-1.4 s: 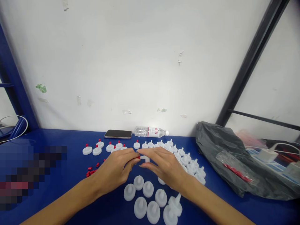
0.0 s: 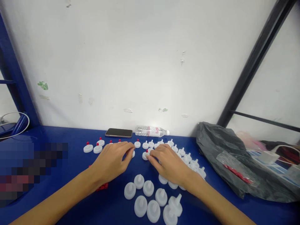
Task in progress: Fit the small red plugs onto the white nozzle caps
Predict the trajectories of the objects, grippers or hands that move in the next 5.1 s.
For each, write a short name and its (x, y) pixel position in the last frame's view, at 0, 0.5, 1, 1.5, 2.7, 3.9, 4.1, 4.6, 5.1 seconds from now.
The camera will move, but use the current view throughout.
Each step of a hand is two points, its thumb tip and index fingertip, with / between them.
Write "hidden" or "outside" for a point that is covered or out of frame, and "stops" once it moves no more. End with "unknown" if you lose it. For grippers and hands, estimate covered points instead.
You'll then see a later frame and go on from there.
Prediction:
white nozzle cap: (145, 156) (139, 149) stops
white nozzle cap: hidden (150, 151) (147, 154) (146, 158) (145, 159) (146, 156) (146, 156) (145, 157) (147, 162)
small red plug: (147, 151) (140, 145) stops
small red plug: hidden hidden hidden (136, 151) (138, 156) (138, 155) (140, 155) (144, 156) (148, 156)
left hand: (132, 149)/(135, 151) (123, 149)/(123, 154) (111, 159)/(110, 162) (136, 151)/(137, 153) (134, 156)/(135, 165) (137, 154)/(136, 166) (137, 156)/(136, 168) (137, 155)/(135, 166) (129, 145)/(123, 155)
right hand: (148, 156)/(153, 165) (152, 153)/(148, 149) (149, 160)/(144, 158) (147, 162)/(142, 161) (146, 165)/(142, 152) (145, 163)/(140, 150) (145, 162)/(141, 150) (144, 162)/(139, 151) (146, 165)/(151, 164)

